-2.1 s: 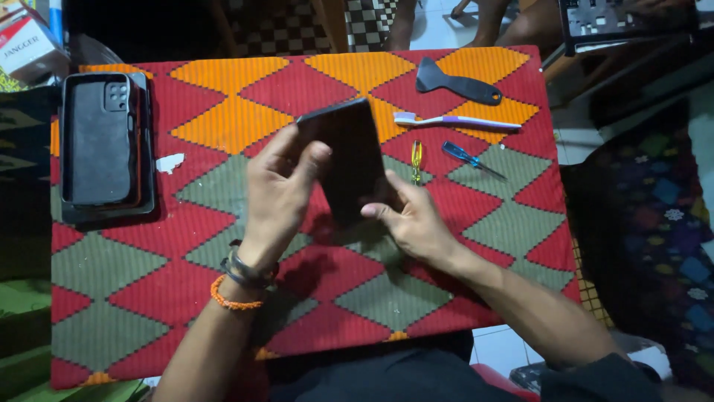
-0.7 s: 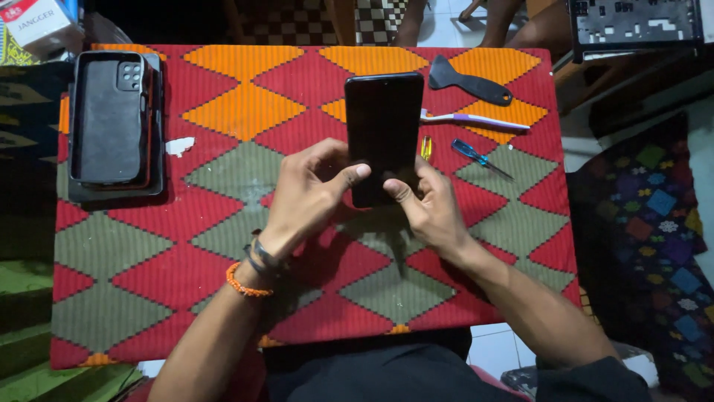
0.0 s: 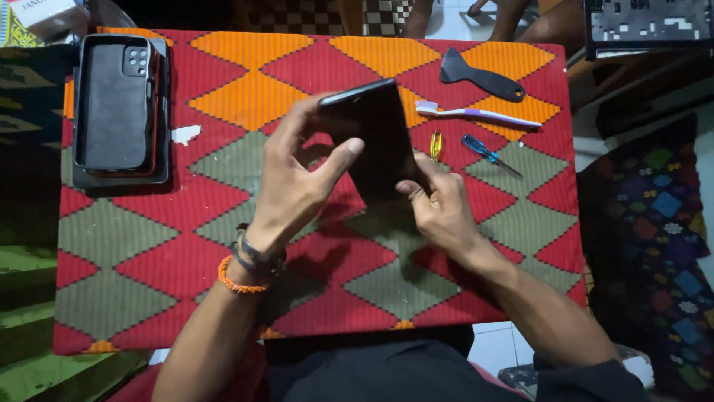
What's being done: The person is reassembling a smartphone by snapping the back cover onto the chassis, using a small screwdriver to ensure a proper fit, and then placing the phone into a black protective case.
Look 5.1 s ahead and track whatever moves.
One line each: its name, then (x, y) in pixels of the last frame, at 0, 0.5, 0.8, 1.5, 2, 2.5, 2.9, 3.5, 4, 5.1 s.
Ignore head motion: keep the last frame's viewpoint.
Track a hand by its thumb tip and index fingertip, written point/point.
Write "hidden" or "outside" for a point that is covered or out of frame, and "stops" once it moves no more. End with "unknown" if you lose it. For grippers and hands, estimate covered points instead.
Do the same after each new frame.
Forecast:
black smartphone: (374, 142) (374, 153) (379, 144) (394, 135) (386, 141) (378, 144) (381, 141) (385, 136) (357, 139) (371, 187)
left hand: (357, 141)/(340, 94) (338, 137)/(320, 126) (367, 153)/(339, 88) (393, 153)/(379, 150) (385, 161)/(375, 161) (367, 151)/(367, 147) (368, 151)/(375, 153) (385, 166)/(352, 113) (377, 181)/(349, 123) (393, 211)/(378, 164)
right hand: (400, 187)/(403, 165) (401, 183)/(405, 155) (418, 170)/(429, 161) (382, 195)/(395, 159) (368, 213)/(385, 164) (390, 178)/(377, 156) (400, 167)/(379, 153) (405, 170)/(392, 156) (361, 218)/(363, 159) (363, 248)/(357, 195)

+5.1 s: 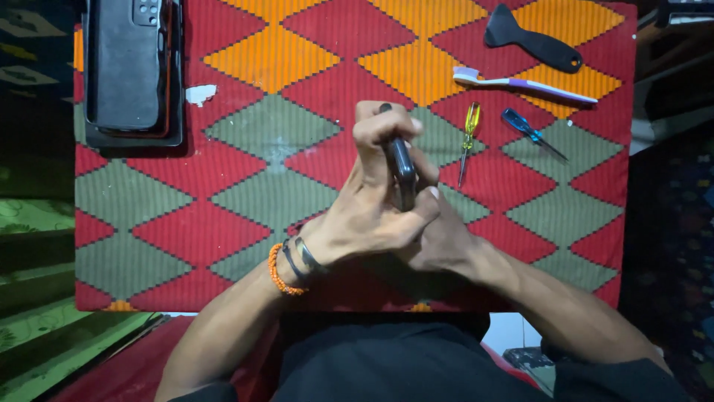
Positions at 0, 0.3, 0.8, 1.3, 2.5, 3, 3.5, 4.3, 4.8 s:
black smartphone: (399, 162) (400, 180) (406, 179) (397, 199) (406, 194) (418, 184) (413, 155) (404, 133) (409, 127)
left hand: (424, 191)/(413, 136) (423, 187)/(413, 156) (444, 212)/(421, 165) (411, 200)/(418, 193) (432, 205)/(432, 183) (407, 155)/(411, 139) (403, 117)/(409, 86) (382, 103)/(385, 91) (181, 41)/outside
right hand: (384, 227)/(381, 170) (381, 229)/(377, 205) (390, 235)/(399, 236) (400, 237)/(388, 198) (407, 238)/(388, 209) (410, 236)/(393, 227) (410, 184)/(407, 141) (409, 160)/(400, 129) (415, 155)/(405, 121)

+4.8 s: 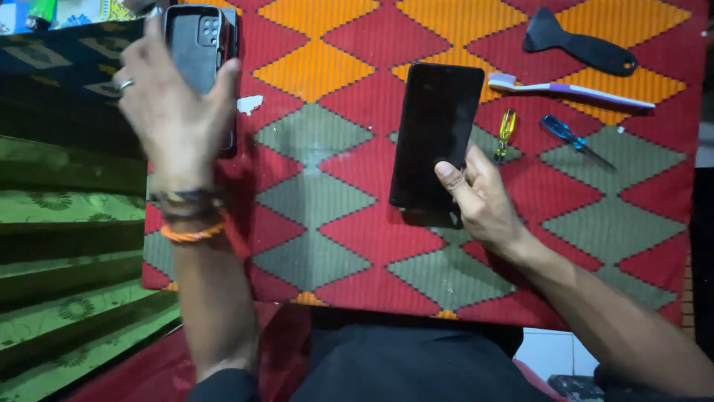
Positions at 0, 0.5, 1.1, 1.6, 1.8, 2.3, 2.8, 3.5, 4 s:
black smartphone: (436, 136) (436, 138) (453, 129) (445, 133) (446, 133) (441, 130) (449, 132) (427, 113) (406, 102)
black protective phone case: (195, 65) (238, 63) (440, 123) (446, 128) (446, 129) (441, 128) (450, 131) (426, 113) (405, 103)
left hand: (235, 62)/(154, 18) (209, 52)/(198, 41) (420, 121)/(417, 91) (429, 130)/(430, 102) (432, 131)/(430, 102) (417, 127)/(416, 92) (423, 131)/(429, 95) (406, 119)/(399, 91) (388, 112)/(382, 81)
right hand: (441, 164)/(433, 130) (443, 165)/(432, 131) (457, 145)/(444, 128) (450, 153)/(439, 133) (451, 151)/(440, 127) (474, 145)/(469, 159) (514, 132)/(523, 151) (463, 161)/(462, 132) (430, 178)/(431, 151)

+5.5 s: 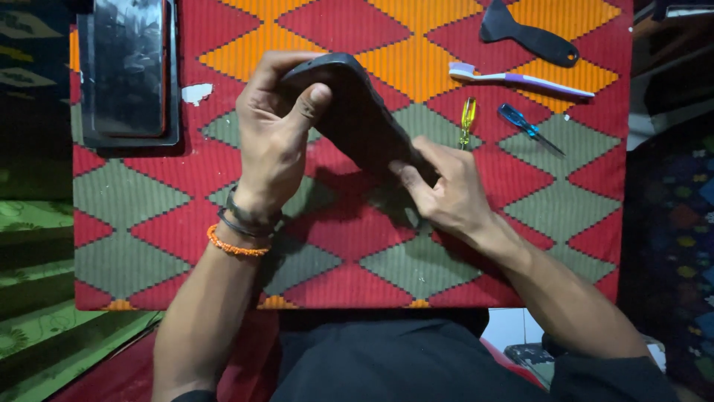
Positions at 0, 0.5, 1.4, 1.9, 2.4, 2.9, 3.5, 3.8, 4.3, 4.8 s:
black smartphone: (357, 121) (413, 103) (413, 113) (407, 95) (407, 82) (403, 87) (399, 95) (400, 106) (424, 115) (447, 137)
black protective phone case: (359, 118) (413, 100) (413, 113) (407, 95) (407, 82) (403, 87) (399, 95) (400, 106) (424, 115) (447, 137)
left hand: (326, 89)/(319, 63) (346, 100)/(337, 88) (355, 106)/(322, 81) (382, 122)/(380, 94) (375, 114)/(376, 82) (370, 117)/(376, 84) (371, 114)/(384, 80) (413, 155)/(396, 88) (432, 202)/(412, 84) (445, 229)/(431, 101)
right hand: (396, 166)/(407, 167) (478, 127)/(469, 99) (482, 143)/(489, 131) (396, 172)/(386, 157) (430, 122)/(438, 88) (434, 121)/(431, 90) (426, 135)/(422, 99) (404, 161)/(417, 115) (432, 153)/(454, 120) (499, 129)/(507, 110)

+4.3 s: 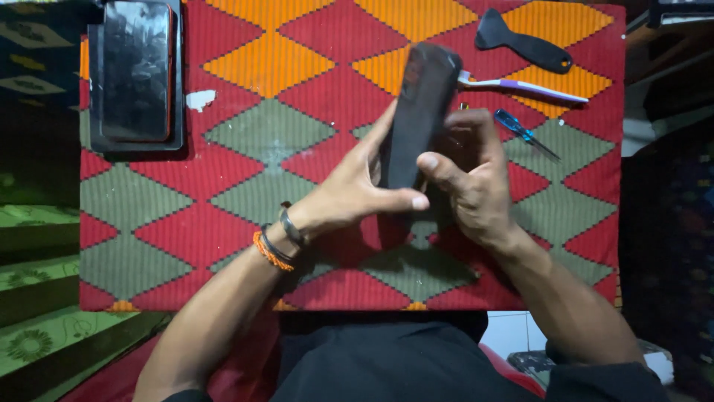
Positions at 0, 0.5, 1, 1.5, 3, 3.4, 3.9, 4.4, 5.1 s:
black smartphone: (418, 121) (440, 142) (403, 124) (360, 96) (402, 101) (405, 102) (371, 137) (385, 132) (408, 83)
black protective phone case: (418, 121) (440, 142) (403, 124) (358, 96) (402, 101) (405, 102) (371, 137) (385, 132) (408, 83)
left hand: (426, 205)/(406, 91) (438, 231)/(424, 108) (415, 164)/(403, 89) (385, 137)/(392, 125) (385, 123)/(394, 80) (386, 132)/(392, 87) (369, 114)/(369, 89) (391, 133)/(383, 92) (386, 132)/(387, 113)
right hand: (427, 157)/(448, 125) (490, 134)/(498, 115) (408, 166)/(426, 138) (377, 194)/(385, 160) (419, 133)/(426, 108) (419, 135)/(430, 110) (397, 167)/(405, 129) (397, 160)/(407, 122) (416, 137)/(409, 116)

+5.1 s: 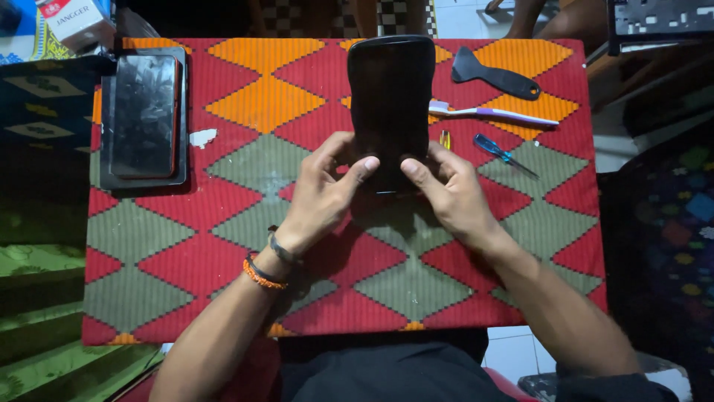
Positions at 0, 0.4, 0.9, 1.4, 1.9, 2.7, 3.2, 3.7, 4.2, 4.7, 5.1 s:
black smartphone: (390, 115) (405, 111) (401, 112) (381, 126) (379, 128) (398, 144) (394, 153) (399, 160) (393, 163) stops
black protective phone case: (390, 115) (405, 111) (401, 112) (381, 126) (379, 128) (398, 144) (394, 153) (399, 160) (393, 163) stops
left hand: (373, 159)/(373, 142) (389, 177)/(386, 164) (385, 175)/(382, 164) (370, 154)/(369, 147) (367, 153)/(366, 146) (389, 175)/(382, 174) (379, 165)/(377, 161) (389, 172)/(388, 165) (377, 164)/(376, 171) (382, 164)/(382, 168) (375, 160)/(375, 166)
right hand: (401, 162)/(394, 144) (420, 157)/(412, 147) (408, 158)/(402, 141) (399, 170)/(394, 152) (401, 164)/(387, 150) (432, 155)/(415, 145) (420, 161)/(405, 156) (412, 154)/(399, 138) (407, 159)/(396, 143) (407, 162)/(398, 143) (401, 169)/(398, 143)

